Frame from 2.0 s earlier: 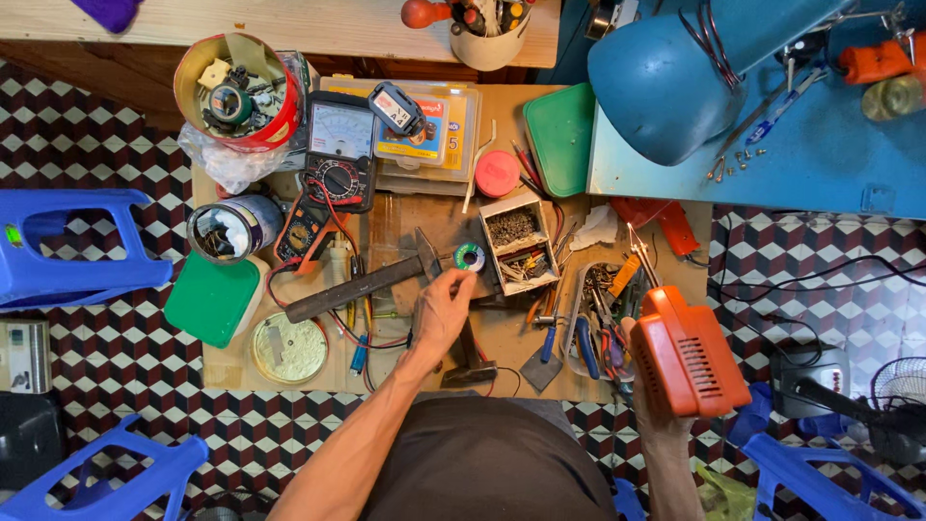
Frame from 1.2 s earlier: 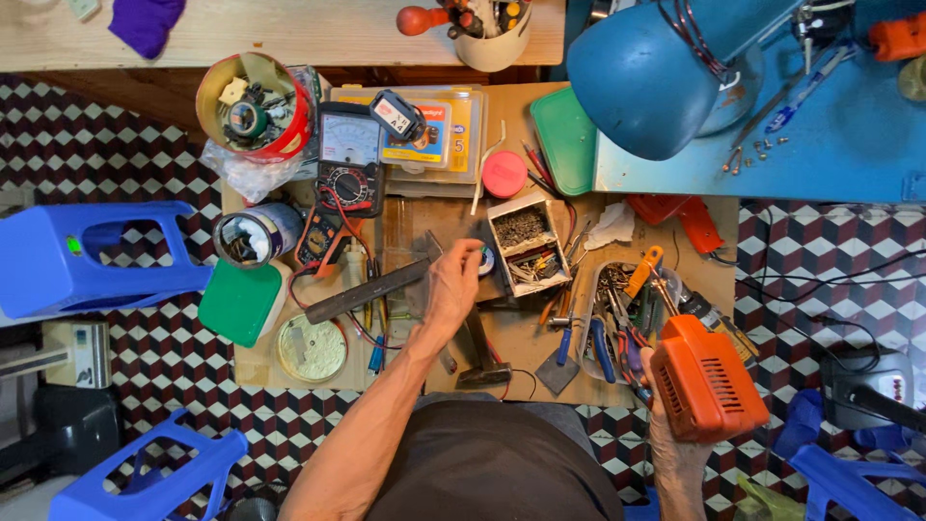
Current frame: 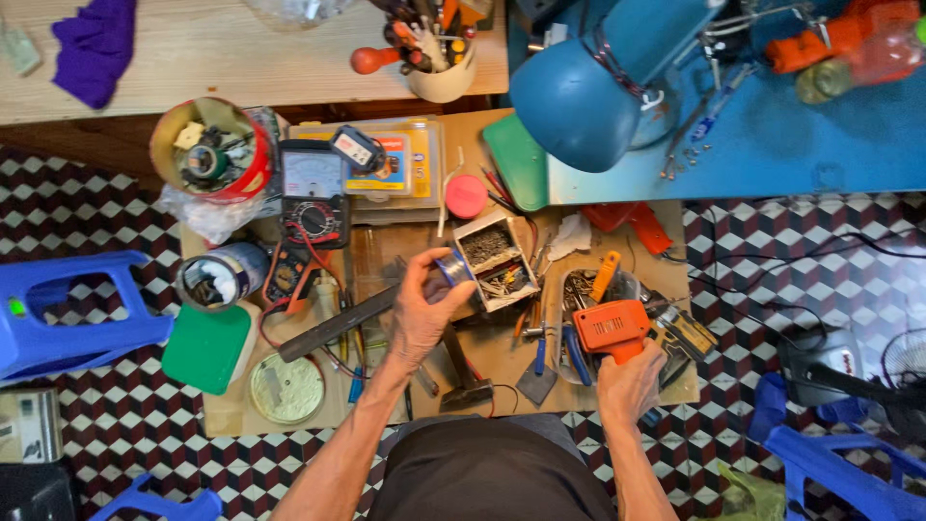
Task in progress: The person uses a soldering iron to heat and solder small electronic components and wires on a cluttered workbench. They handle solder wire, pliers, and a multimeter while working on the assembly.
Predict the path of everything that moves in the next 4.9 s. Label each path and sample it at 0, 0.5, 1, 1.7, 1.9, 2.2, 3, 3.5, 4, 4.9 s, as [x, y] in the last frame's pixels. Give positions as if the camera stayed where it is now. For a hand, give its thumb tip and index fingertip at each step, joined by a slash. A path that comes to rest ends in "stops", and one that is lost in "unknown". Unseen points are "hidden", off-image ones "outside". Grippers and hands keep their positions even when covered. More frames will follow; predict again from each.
orange soldering gun: [613, 327] [587, 338] [533, 361] stops
blue spool of solder wire: [453, 268] [513, 294] [512, 291] [502, 289] [498, 288] [495, 291] [495, 303] [483, 299] [451, 253] [505, 246]
left hand: [466, 288]/[444, 255] [524, 324]/[507, 271] [519, 310]/[514, 270] [524, 312]/[504, 255] [513, 312]/[501, 254] [505, 316]/[498, 255] [501, 335]/[502, 271] [453, 290]/[496, 281] [464, 267]/[445, 229] [495, 251]/[498, 225]
right hand: [610, 356]/[645, 341] [547, 280]/[539, 265] [561, 282]/[555, 275] [524, 306]/[533, 287] [522, 303]/[527, 290] [522, 293]/[522, 287] [544, 242]/[532, 254] [531, 263]/[517, 264] [592, 304]/[589, 289] [590, 291]/[583, 277]

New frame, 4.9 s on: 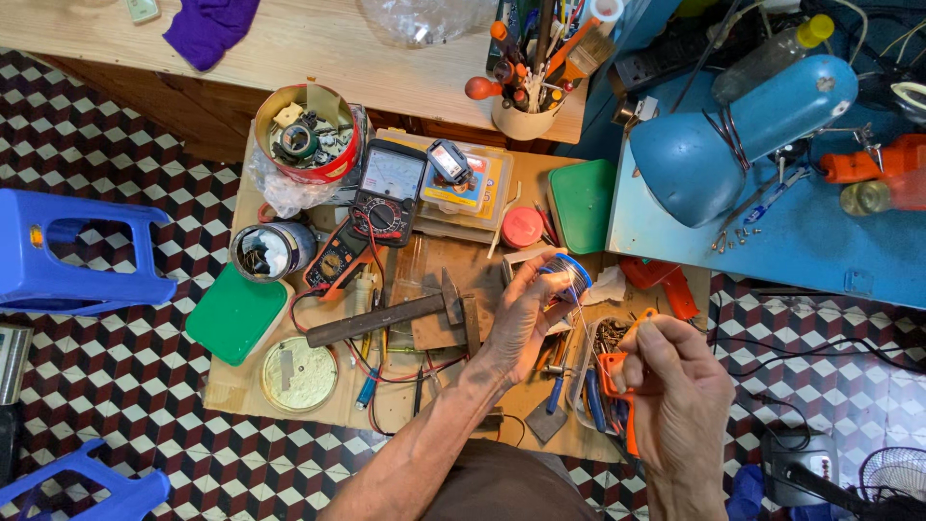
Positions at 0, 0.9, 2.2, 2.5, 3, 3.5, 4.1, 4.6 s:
blue spool of solder wire: [567, 278] [561, 295] [566, 298] [558, 295] [554, 313] [557, 310] [551, 326] [549, 325]
left hand: [559, 280]/[561, 258] [552, 284]/[547, 279] [566, 295]/[558, 283] [559, 292]/[549, 280] [554, 308]/[546, 292] [554, 304]/[548, 294] [549, 320]/[544, 306] [545, 319]/[543, 308]
right hand: [650, 334]/[643, 320] [593, 303]/[594, 299] [593, 288]/[595, 278] [593, 312]/[590, 309] [579, 304]/[573, 308] [586, 284]/[582, 295] [578, 322]/[566, 321] [575, 309]/[569, 315]

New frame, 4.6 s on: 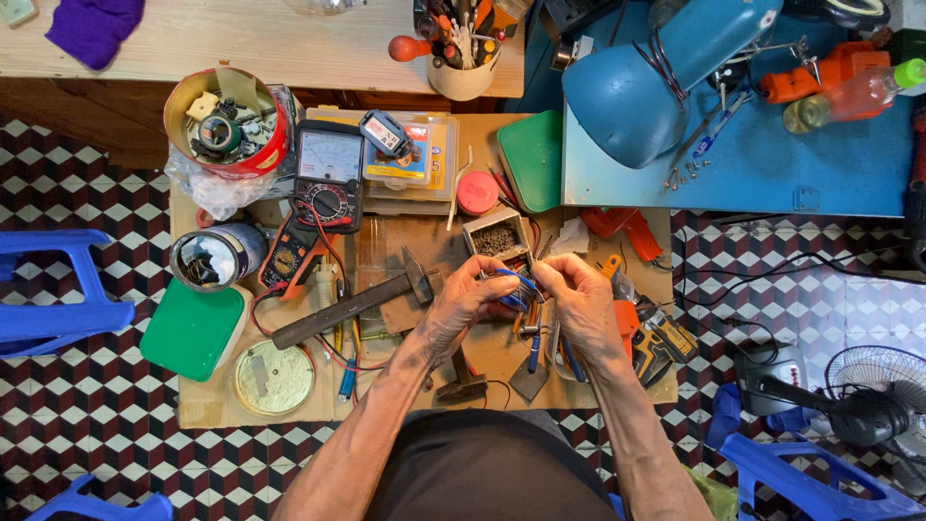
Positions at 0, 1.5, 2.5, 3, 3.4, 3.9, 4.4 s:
orange soldering gun: [625, 321] [625, 321] [625, 321] [601, 326] [626, 337] [687, 284] [652, 284]
blue spool of solder wire: [515, 288] [506, 298] [589, 178] stops
left hand: [509, 283]/[507, 272] [509, 304]/[495, 277] [625, 258]/[638, 232] [594, 267]/[595, 258] [574, 244]/[580, 241] [535, 222]/[536, 220] [542, 213]/[544, 218]
right hand: [539, 269]/[534, 275] [636, 238]/[631, 247] [661, 280]/[654, 280] [589, 365]/[629, 340] [620, 370]/[646, 346] [616, 295]/[619, 279] [607, 306]/[618, 292]

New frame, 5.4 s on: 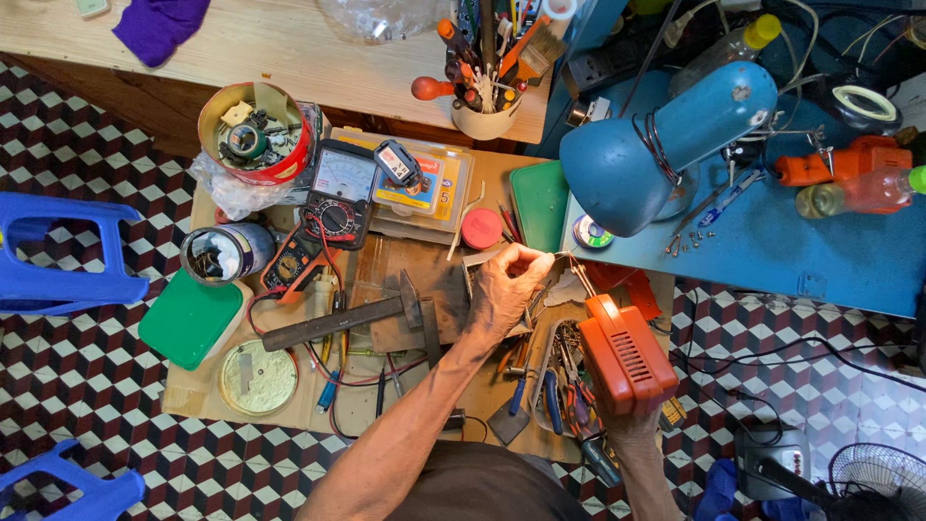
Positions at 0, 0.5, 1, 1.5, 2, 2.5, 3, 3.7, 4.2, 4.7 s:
orange soldering gun: [625, 355] [627, 355] [627, 355] [628, 354] [627, 355] [632, 358] [657, 372] [656, 370] [622, 340] [616, 345]
left hand: [548, 258]/[546, 264] [551, 260]/[549, 265] [551, 261]/[548, 265] [551, 260]/[548, 266] [553, 261]/[550, 266] [540, 258]/[542, 253] [435, 316]/[433, 300] [436, 363]/[432, 345] stops
right hand: [599, 380]/[610, 363] [602, 379]/[614, 363] [602, 378]/[613, 362] [600, 385]/[614, 365] [600, 381]/[615, 365] [602, 388]/[628, 368] [606, 370]/[606, 356] [680, 340]/[640, 327] [652, 304]/[621, 295] [646, 310]/[617, 300]

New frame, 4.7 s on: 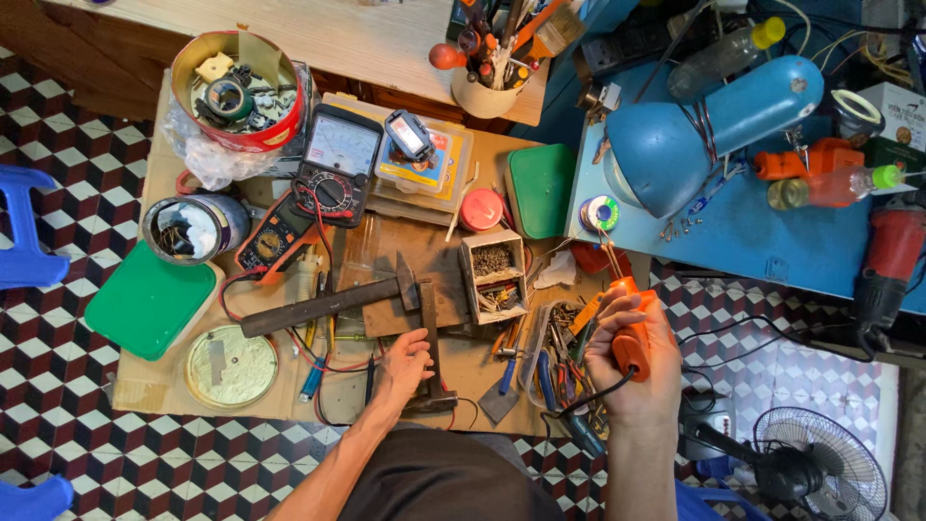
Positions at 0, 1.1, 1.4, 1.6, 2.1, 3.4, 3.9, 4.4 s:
orange soldering gun: [629, 324] [502, 331] [444, 283] [450, 287] [450, 301] [523, 276] [518, 294] [531, 289]
green utility knife: hidden hidden hidden hidden hidden [758, 294] [613, 319] [615, 269]
left hand: [425, 351]/[424, 328] [468, 376]/[473, 353] [472, 321]/[464, 306] [485, 312]/[475, 299] [484, 329]/[465, 291] [529, 312]/[518, 247] [524, 326]/[510, 261] [539, 318]/[519, 257]
right hand: [651, 292]/[622, 282] [533, 321]/[460, 307] [473, 381]/[425, 366] [593, 347]/[584, 344] [578, 333]/[591, 330] [778, 248]/[752, 261] [619, 286]/[601, 277] [612, 266]/[613, 252]

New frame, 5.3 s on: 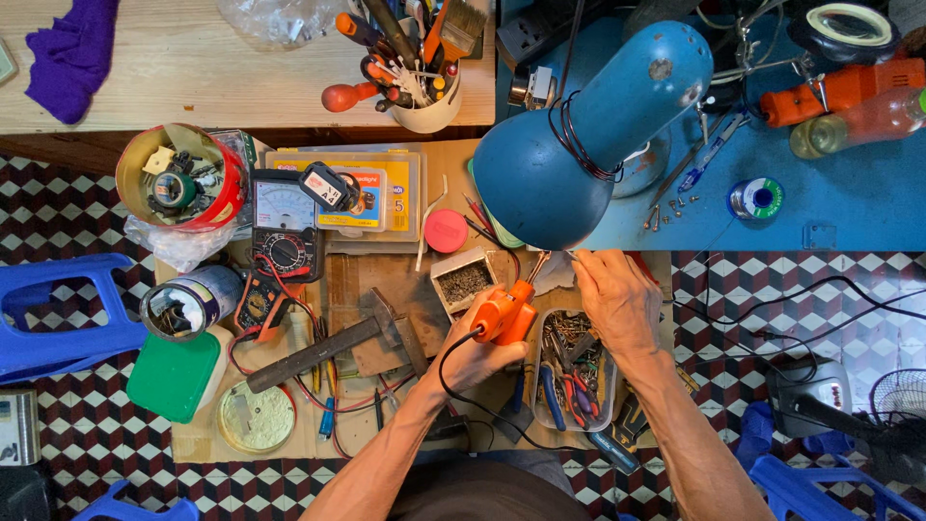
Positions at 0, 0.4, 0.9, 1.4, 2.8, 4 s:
orange soldering gun: [502, 314] [501, 315] [503, 319] [507, 321] [534, 333] [534, 337]
green utility knife: [573, 256] [571, 253] [574, 255] hidden [598, 269] [599, 271]

